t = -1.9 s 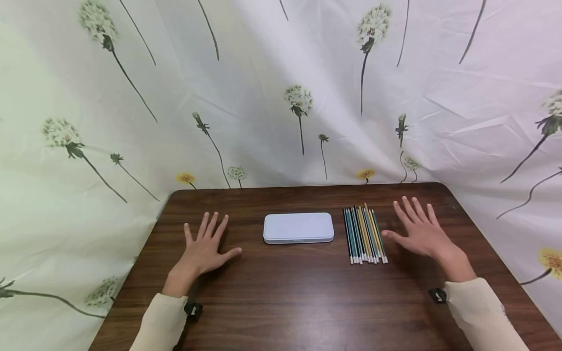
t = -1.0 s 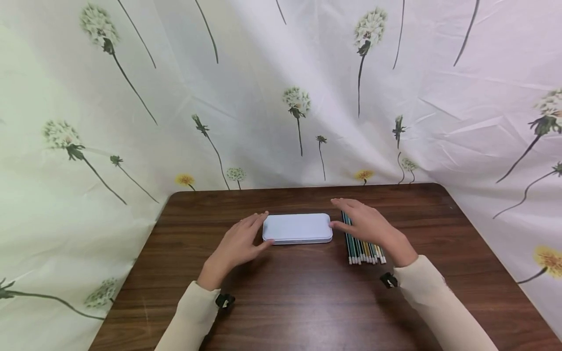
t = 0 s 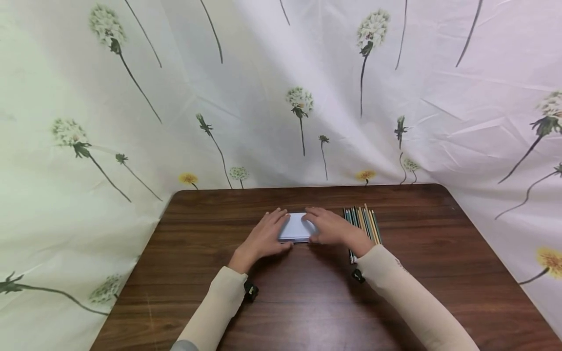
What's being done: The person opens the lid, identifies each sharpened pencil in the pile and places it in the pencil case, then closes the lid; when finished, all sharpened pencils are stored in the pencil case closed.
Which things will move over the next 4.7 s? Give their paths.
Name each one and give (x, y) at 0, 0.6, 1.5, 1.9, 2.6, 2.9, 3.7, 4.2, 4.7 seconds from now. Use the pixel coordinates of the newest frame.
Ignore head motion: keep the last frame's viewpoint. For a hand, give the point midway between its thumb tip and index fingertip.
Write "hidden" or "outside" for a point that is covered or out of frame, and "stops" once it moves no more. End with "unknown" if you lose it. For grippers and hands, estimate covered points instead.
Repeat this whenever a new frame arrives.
left hand: (279, 229) (276, 228) (276, 228) (266, 226) (262, 226) stops
right hand: (294, 229) (294, 228) (294, 228) (294, 225) (309, 195) (317, 189) (316, 193) (331, 189) (360, 200)

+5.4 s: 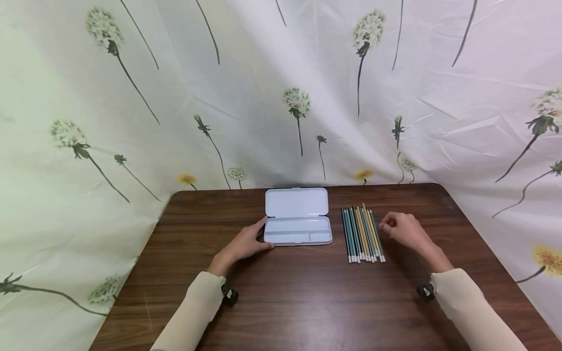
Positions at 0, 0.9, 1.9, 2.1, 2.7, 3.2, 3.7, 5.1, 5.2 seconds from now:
gray-green pencil: (378, 235) (382, 236) (353, 209) (344, 210) (315, 212) (301, 220) (297, 228) stops
right hand: (369, 226) (369, 236) (344, 214) (333, 212) (306, 213) (293, 221) (288, 228) (326, 218) (332, 217)

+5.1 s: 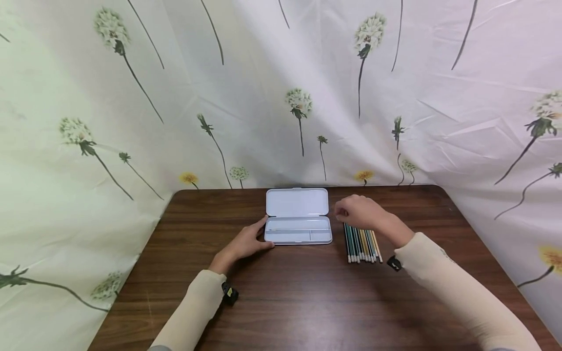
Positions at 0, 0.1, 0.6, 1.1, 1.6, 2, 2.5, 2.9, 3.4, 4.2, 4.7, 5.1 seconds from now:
yellow pencil: (377, 245) (377, 245) (377, 245) (377, 245) (374, 235) (375, 235) (379, 234) (379, 228) (357, 213) (318, 208) (303, 215) (299, 221)
right hand: (326, 218) (333, 217) (360, 220) (367, 228) (365, 234) (366, 234) (369, 235) (368, 228) (346, 214) (311, 209) (295, 215) (289, 221)

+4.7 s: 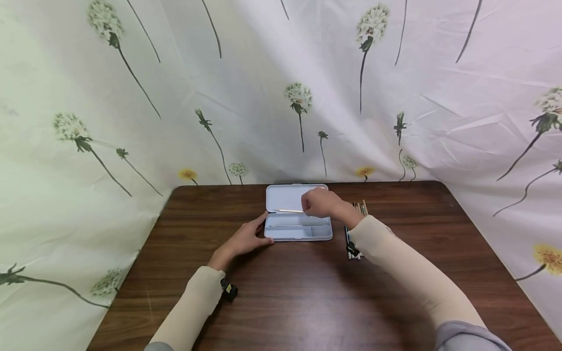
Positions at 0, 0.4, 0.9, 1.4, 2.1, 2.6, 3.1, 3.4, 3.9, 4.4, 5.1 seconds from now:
yellow pencil: (303, 212) (299, 217) (298, 224) stops
teal pencil: hidden hidden hidden hidden hidden (369, 234) (369, 234) (369, 234) (370, 233) (369, 231) (361, 216)
right hand: (295, 212) (289, 217) (287, 221) (287, 221) (321, 212) (350, 216) (358, 225) (358, 225) (358, 227) (358, 227) (349, 215)

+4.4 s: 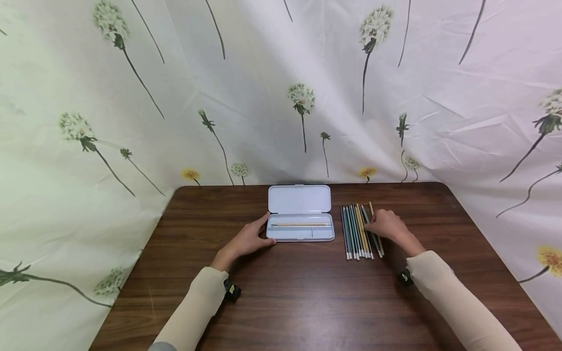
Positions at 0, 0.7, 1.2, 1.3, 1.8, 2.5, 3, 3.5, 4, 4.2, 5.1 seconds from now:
teal pencil: (371, 232) (363, 216) (350, 207) (346, 205) (326, 203) (304, 211) (300, 219) stops
right hand: (360, 228) (351, 216) (338, 208) (335, 207) (315, 204) (294, 211) (287, 219) (288, 221) (296, 215) (305, 212) (348, 219)

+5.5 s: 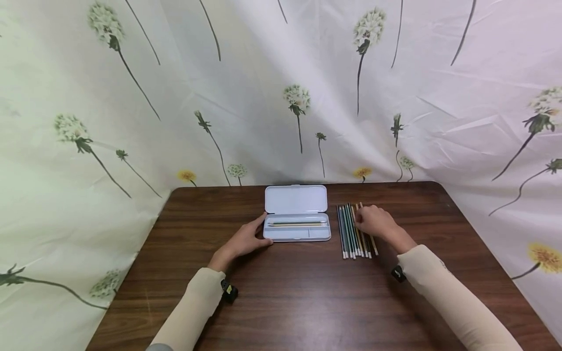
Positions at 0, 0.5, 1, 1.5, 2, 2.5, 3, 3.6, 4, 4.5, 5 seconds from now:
yellow striped pencil: (361, 236) (361, 236) (360, 231) (357, 224) (343, 214) (317, 205) (303, 208) (296, 216) (294, 221) stops
right hand: (346, 225) (349, 225) (348, 224) (344, 222) (329, 214) (308, 207) (294, 209) (285, 215) (283, 218) (285, 217) (305, 207)

